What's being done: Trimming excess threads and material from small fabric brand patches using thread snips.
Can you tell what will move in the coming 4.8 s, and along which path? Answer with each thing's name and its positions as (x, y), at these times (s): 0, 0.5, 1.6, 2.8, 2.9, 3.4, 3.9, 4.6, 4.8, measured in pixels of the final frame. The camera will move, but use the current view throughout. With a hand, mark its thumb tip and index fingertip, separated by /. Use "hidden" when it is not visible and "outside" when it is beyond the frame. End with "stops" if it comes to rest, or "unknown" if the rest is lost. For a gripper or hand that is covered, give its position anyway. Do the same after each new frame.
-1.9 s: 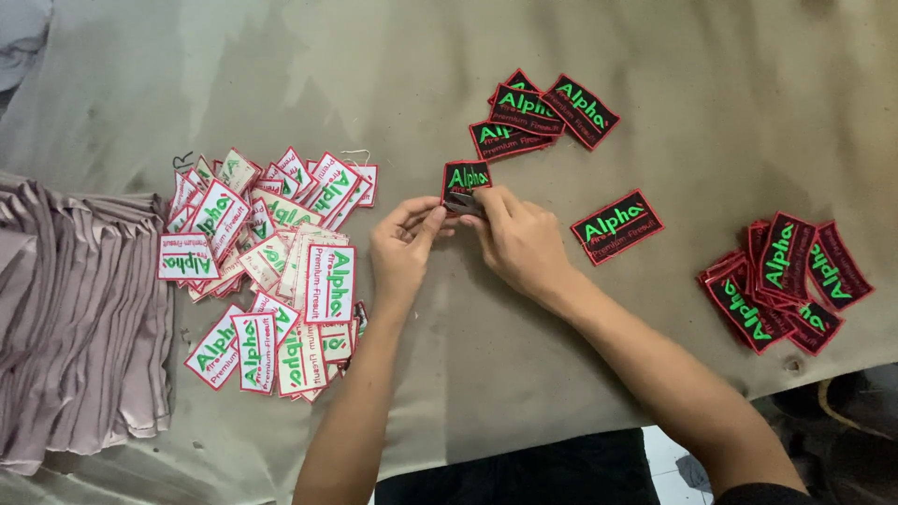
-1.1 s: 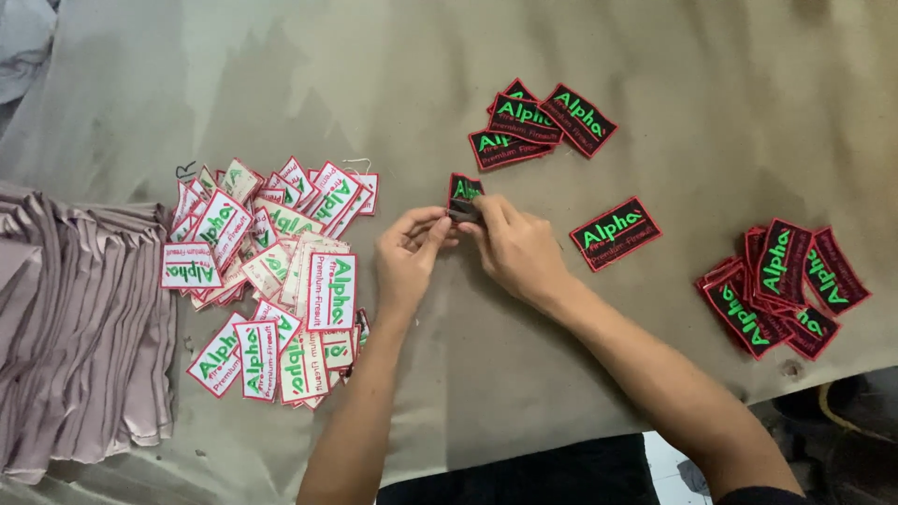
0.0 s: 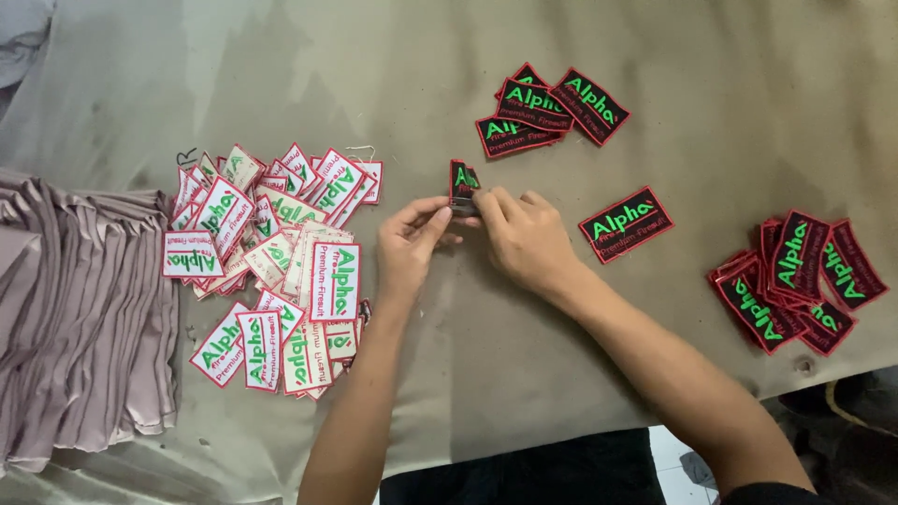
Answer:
metal thread snips: (467, 206) (468, 202) (472, 206) (472, 206) (472, 207) (467, 210) (494, 195) (478, 207) (477, 206)
left hand: (448, 209)/(452, 200) (444, 209)/(451, 198) (447, 211)/(450, 197) (451, 218)/(448, 199) (453, 218)/(452, 201) (450, 218)/(453, 202) (464, 221)/(467, 207) (452, 216)/(452, 207) (456, 220)/(452, 210)
right hand: (473, 208)/(482, 209) (478, 209)/(482, 211) (473, 217)/(482, 204) (472, 217)/(481, 202) (473, 215)/(480, 201) (468, 218)/(476, 204) (488, 203)/(501, 187) (482, 214)/(491, 206) (480, 215)/(492, 210)

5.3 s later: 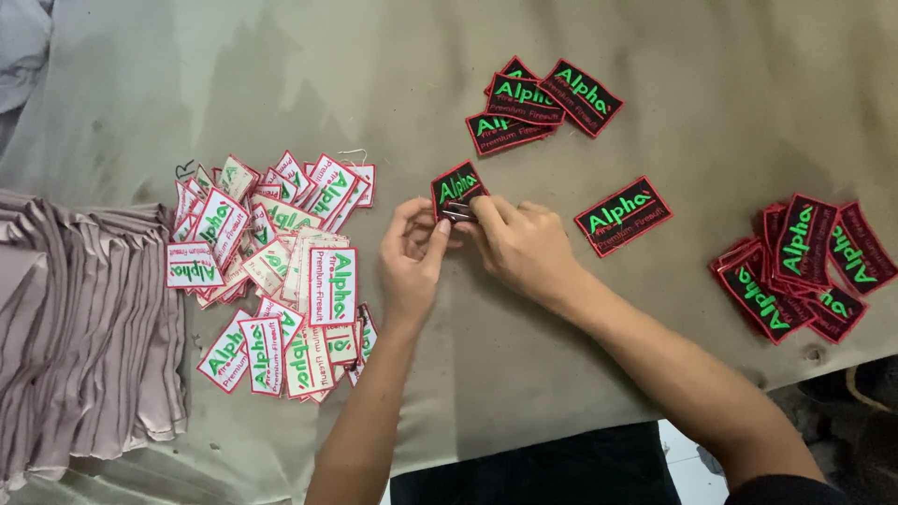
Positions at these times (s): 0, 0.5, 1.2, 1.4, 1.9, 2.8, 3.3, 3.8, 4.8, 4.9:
metal thread snips: (463, 213) (467, 214) (471, 214) (478, 205) (467, 220) (466, 221) (463, 223) (464, 224) (490, 201) (510, 190)
left hand: (445, 223)/(435, 205) (451, 224)/(452, 212) (448, 225)/(451, 212) (445, 223)/(449, 211) (448, 224)/(446, 224) (446, 224)/(443, 221) (443, 224)/(442, 220) (447, 225)/(445, 223) (426, 219)/(426, 214) (419, 216)/(419, 210)
right hand: (469, 220)/(475, 214) (466, 223)/(475, 214) (472, 219)/(483, 217) (479, 214)/(486, 210) (471, 227)/(478, 219) (466, 232)/(480, 226) (470, 232)/(480, 229) (466, 232)/(478, 226) (478, 209)/(494, 193) (482, 197)/(501, 168)

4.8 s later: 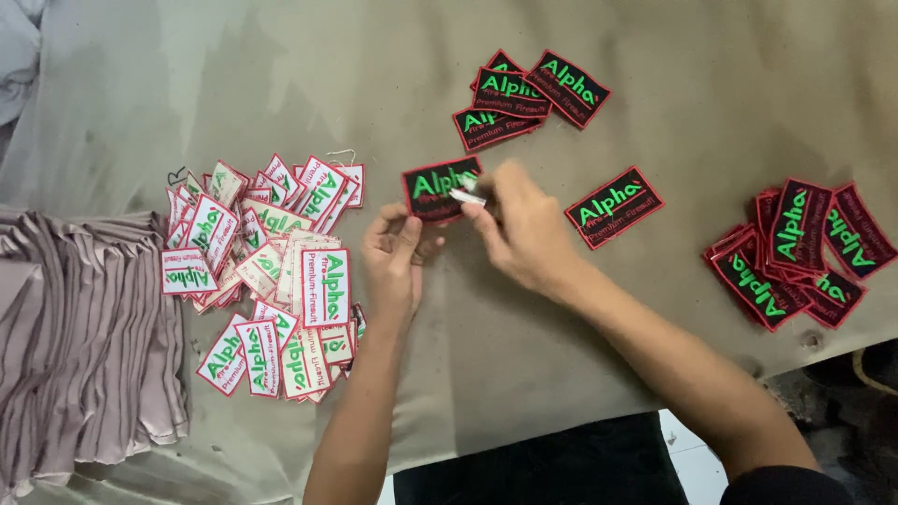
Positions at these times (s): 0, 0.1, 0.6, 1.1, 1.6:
black Alpha patch with red border: (443, 187) (437, 187) (445, 206) (421, 187) (416, 188)
metal thread snips: (476, 198) (496, 186) (506, 195) (457, 210) (452, 212)
left hand: (414, 218)/(414, 214) (407, 215)/(407, 209) (437, 217)/(440, 216) (404, 202)/(421, 207) (413, 209)/(422, 206)
right hand: (464, 207)/(480, 190) (467, 195)/(486, 164) (469, 199)/(488, 200) (456, 223)/(466, 204) (455, 219)/(465, 214)

